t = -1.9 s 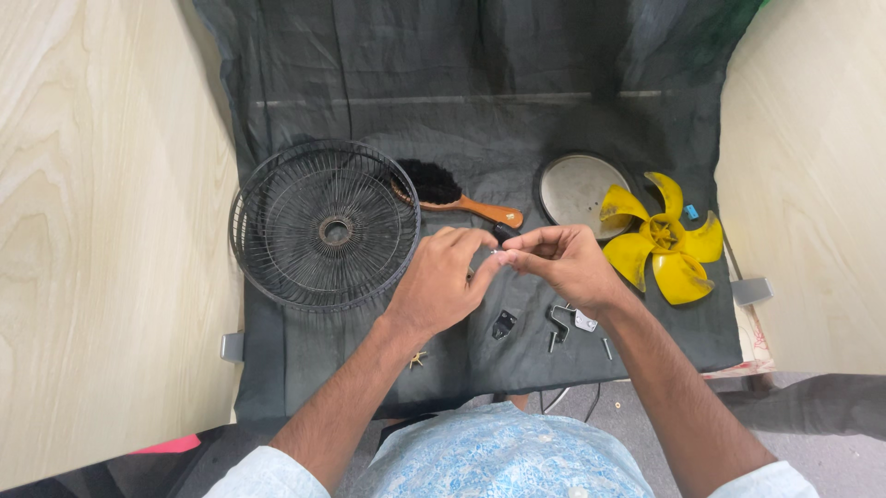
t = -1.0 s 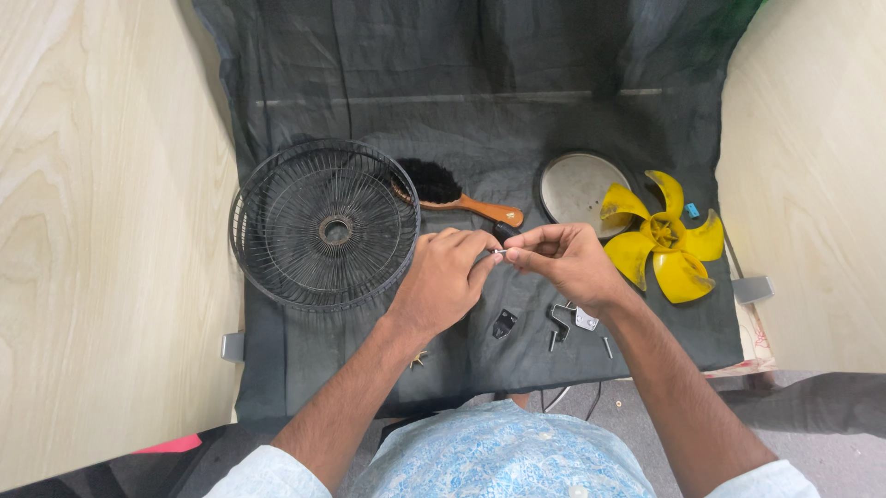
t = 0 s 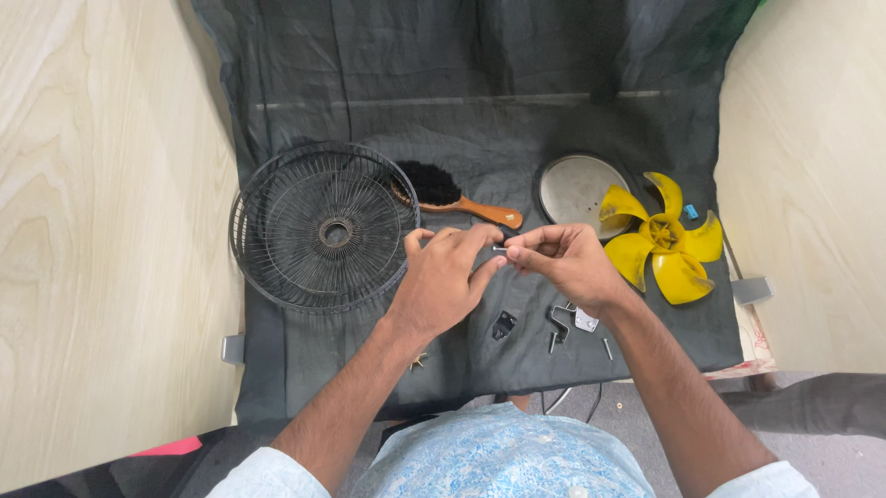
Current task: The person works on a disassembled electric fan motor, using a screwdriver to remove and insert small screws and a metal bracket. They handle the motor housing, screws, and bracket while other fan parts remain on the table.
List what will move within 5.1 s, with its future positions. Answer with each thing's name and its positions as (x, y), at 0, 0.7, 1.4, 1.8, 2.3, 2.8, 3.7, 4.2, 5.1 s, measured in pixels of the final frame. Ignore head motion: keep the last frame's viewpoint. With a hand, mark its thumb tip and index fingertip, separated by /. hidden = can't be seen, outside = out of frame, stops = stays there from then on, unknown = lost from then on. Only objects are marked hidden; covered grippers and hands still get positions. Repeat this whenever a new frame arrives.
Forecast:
small silver screw: (500, 248) (500, 249) (499, 250) (500, 255) (562, 235) (553, 202) (508, 243) (494, 246) (497, 255)
left hand: (499, 261)/(497, 247) (501, 262)/(492, 248) (496, 258)/(489, 255) (497, 256)/(486, 260) (429, 210)/(427, 206) (422, 185)/(415, 180) (500, 250)/(496, 250) (500, 253)/(499, 249) (498, 264)/(498, 257)
right hand: (514, 254)/(506, 249) (514, 254)/(505, 246) (511, 255)/(504, 248) (509, 262)/(503, 255) (575, 242)/(570, 240) (565, 208)/(564, 201) (515, 246)/(508, 237) (511, 249)/(501, 249) (511, 258)/(504, 260)

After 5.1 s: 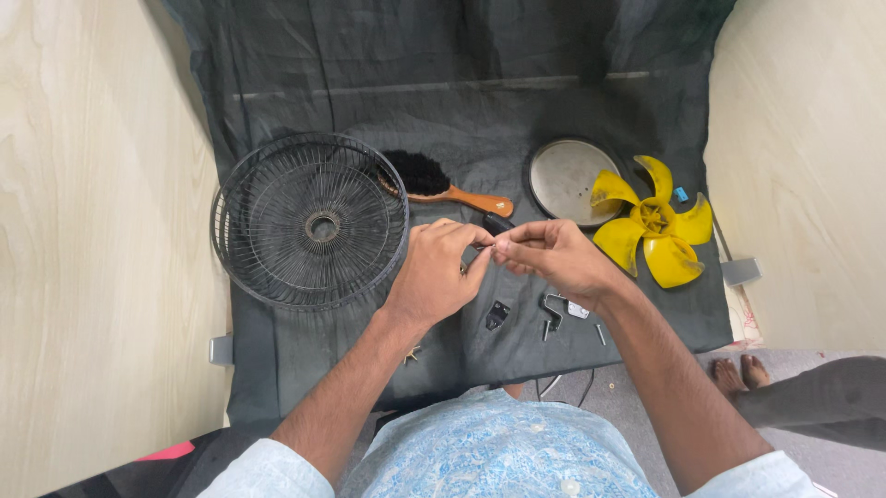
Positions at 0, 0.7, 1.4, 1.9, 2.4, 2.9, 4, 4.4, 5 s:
left hand: (489, 254)/(489, 246) (483, 252)/(481, 245) stops
right hand: (503, 248)/(496, 249) (495, 247)/(492, 256) (497, 252)/(490, 243) (496, 251)/(488, 250) (496, 237)/(486, 257) (490, 243)/(483, 262) (495, 246)/(486, 243) (491, 245)/(482, 250) (496, 245)/(488, 232)

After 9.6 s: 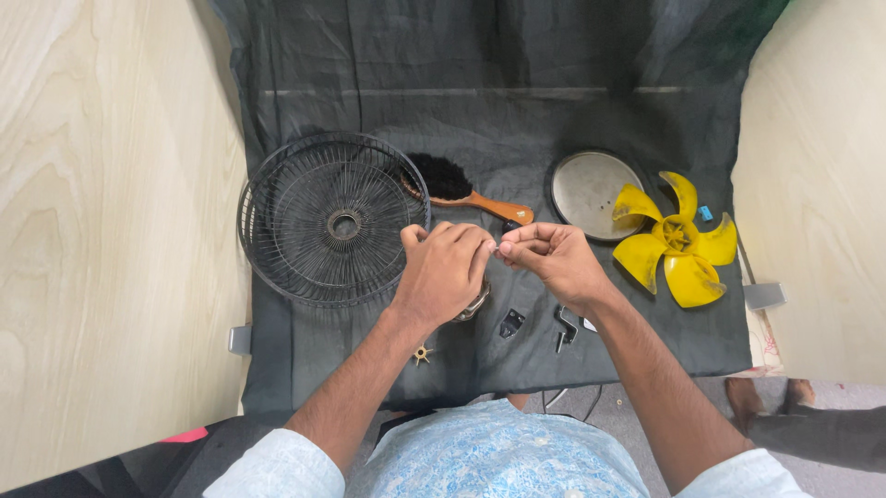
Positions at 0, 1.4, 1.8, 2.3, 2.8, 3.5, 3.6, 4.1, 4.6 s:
small silver screw: (496, 249) (499, 242) (501, 242) (495, 246) (479, 236) stops
left hand: (488, 245)/(487, 250) (496, 244)/(487, 244) (494, 238)/(492, 227) (487, 248)/(485, 248) (477, 244)/(469, 219) (467, 246)/(461, 237) (465, 239)/(458, 242) (463, 229)/(457, 252) (472, 235)/(465, 246)
right hand: (506, 248)/(503, 245) (510, 242)/(506, 235) (511, 244)/(506, 237) (506, 245)/(501, 239) (494, 236)/(490, 231) (483, 233)/(478, 226) (482, 233)/(478, 228) (483, 238)/(480, 231) (490, 236)/(486, 230)

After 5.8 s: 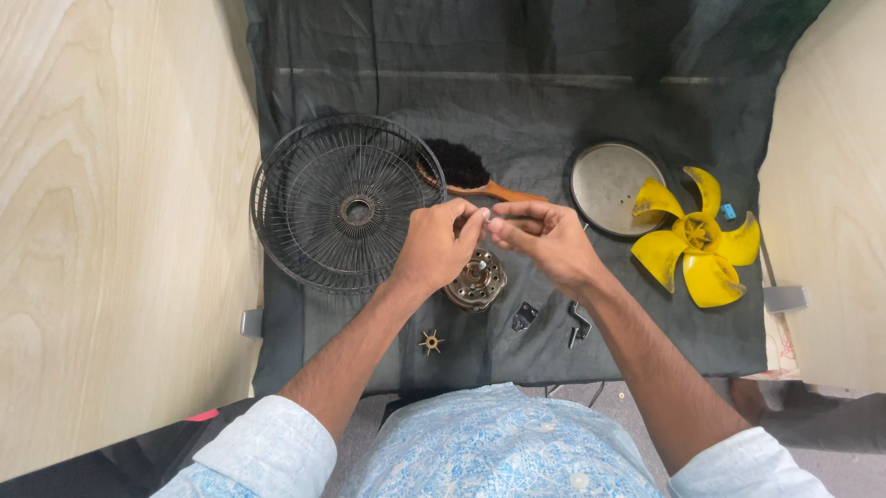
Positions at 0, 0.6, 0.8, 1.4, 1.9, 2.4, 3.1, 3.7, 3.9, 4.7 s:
round metal fan motor: (476, 279) (476, 279) (476, 279) (476, 279) (474, 269) (478, 265) (469, 268) (458, 267) stops
small silver screw: (489, 219) (493, 222) (519, 240) hidden hidden hidden hidden hidden hidden hidden
small silver screw: (586, 227) (586, 227) (583, 225) (576, 222) (572, 220) (542, 213) (500, 263) stops
left hand: (483, 213)/(481, 221) (487, 215)/(490, 218) (470, 216)/(472, 217) (446, 220)/(451, 230) (472, 287)/(433, 235) (485, 307)/(463, 233) (481, 314)/(454, 243) (478, 308)/(444, 244) (480, 304)/(444, 243) (485, 300)/(451, 243)
right hand: (500, 229)/(496, 215) (505, 224)/(498, 220) (521, 248)/(522, 237) (584, 227)/(587, 225) (575, 230)/(577, 223) (528, 222)/(530, 210) (507, 258)/(503, 257) (501, 262)/(488, 263) stops

